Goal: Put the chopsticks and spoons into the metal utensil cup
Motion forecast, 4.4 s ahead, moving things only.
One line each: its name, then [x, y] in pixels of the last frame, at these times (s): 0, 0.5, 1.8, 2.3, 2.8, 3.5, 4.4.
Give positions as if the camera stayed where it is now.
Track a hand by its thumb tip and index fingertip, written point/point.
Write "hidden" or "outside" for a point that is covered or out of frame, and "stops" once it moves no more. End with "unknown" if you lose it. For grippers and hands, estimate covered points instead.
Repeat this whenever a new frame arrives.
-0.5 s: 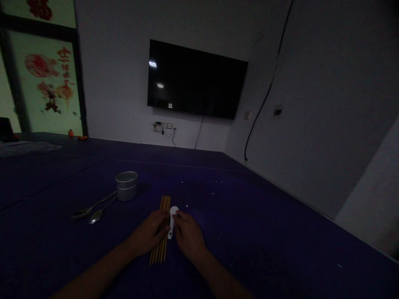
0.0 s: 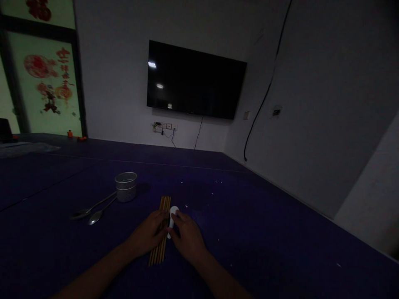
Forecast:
long metal spoon: [93, 207] [93, 207] [93, 207] [106, 199] [103, 201] [169, 211] [183, 215]
left hand: [167, 230]/[173, 217] [168, 229]/[174, 218] [159, 214]/[160, 215] [103, 199]/[94, 207] [93, 206]/[93, 213] [155, 214]/[159, 214] [166, 222]/[168, 223]
right hand: [169, 229]/[170, 215] [171, 229]/[168, 218] [174, 223]/[170, 213] [173, 222]/[171, 212] [173, 222]/[171, 213] [174, 218]/[178, 201] [187, 224]/[177, 212]

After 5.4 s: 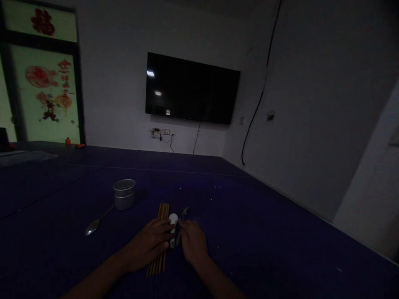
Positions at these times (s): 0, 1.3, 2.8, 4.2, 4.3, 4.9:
long metal spoon: [181, 225] [178, 218] [179, 219] [179, 214] stops
long metal spoon: [100, 219] [100, 219] [100, 219] [113, 206] [109, 209] [110, 208]
left hand: [168, 247]/[179, 237] [169, 249]/[179, 238] [170, 250]/[180, 238] [112, 208]/[108, 213] [105, 213]/[101, 218] [103, 214]/[105, 220]

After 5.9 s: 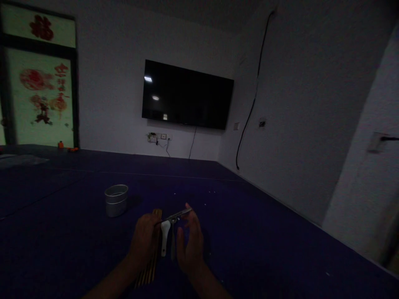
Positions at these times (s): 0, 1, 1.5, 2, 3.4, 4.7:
long metal spoon: [175, 217] [163, 224] [180, 213] [183, 222] [181, 226] [179, 226]
right hand: [182, 232]/[190, 214] [171, 230]/[167, 231] [184, 223]/[177, 223] [186, 228]/[181, 237] [185, 232]/[180, 239] [186, 235]/[181, 239]

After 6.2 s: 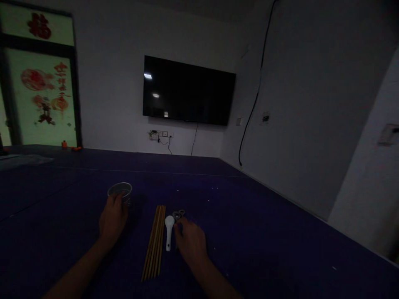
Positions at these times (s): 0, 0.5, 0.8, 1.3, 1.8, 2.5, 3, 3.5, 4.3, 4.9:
metal utensil cup: [120, 194] [142, 195] [175, 220] [201, 205] [199, 207] stops
left hand: [125, 203]/[125, 192] [142, 210]/[145, 207] [165, 238]/[174, 232] [159, 218]/[158, 224] [156, 220]/[155, 227] [157, 225]/[152, 235] [158, 227]/[153, 237] [157, 227]/[154, 236] [155, 227]/[149, 237] [156, 228]/[150, 236]
right hand: [178, 226]/[177, 225] [177, 225]/[179, 207] [175, 225]/[185, 201] [193, 213]/[207, 202] [191, 215]/[210, 201] [175, 226]/[170, 223] [172, 230]/[167, 235] stops

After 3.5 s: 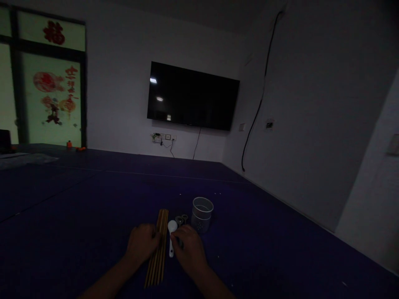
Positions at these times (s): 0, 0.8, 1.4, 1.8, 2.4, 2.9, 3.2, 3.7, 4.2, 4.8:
pair of wooden chopsticks: hidden [151, 248] [149, 249] [150, 248] [149, 247] [149, 248] [150, 248] [149, 248] [148, 249] [152, 236]
left hand: [158, 232]/[155, 241] [156, 232]/[150, 241] [157, 232]/[151, 241] [156, 231]/[151, 240] [155, 232]/[151, 240] [156, 232]/[151, 240] [154, 233]/[151, 240] [155, 233]/[150, 240] [155, 237]/[150, 242] [157, 225]/[154, 231]

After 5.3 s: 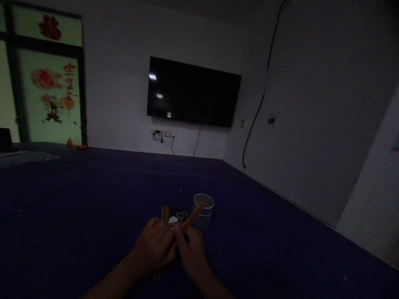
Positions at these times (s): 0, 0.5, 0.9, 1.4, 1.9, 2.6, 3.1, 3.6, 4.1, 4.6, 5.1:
pair of wooden chopsticks: [184, 228] [244, 209] [227, 198] [220, 197] stops
pair of wooden chopsticks: hidden [160, 243] [160, 243] [160, 243] [160, 243] [160, 242] [158, 243] [155, 241] [154, 241] stops
left hand: [172, 238]/[174, 237] [163, 219]/[163, 226] [164, 220]/[163, 230] [164, 220]/[162, 231] [164, 223]/[160, 235] [163, 229]/[158, 238] [162, 231]/[158, 239] [160, 230]/[154, 238] [160, 231]/[155, 239] stops
right hand: [175, 226]/[166, 234] [238, 203]/[228, 203] [222, 197]/[216, 200] [211, 199]/[211, 196] [211, 208]/[204, 215] [176, 230]/[174, 238] stops

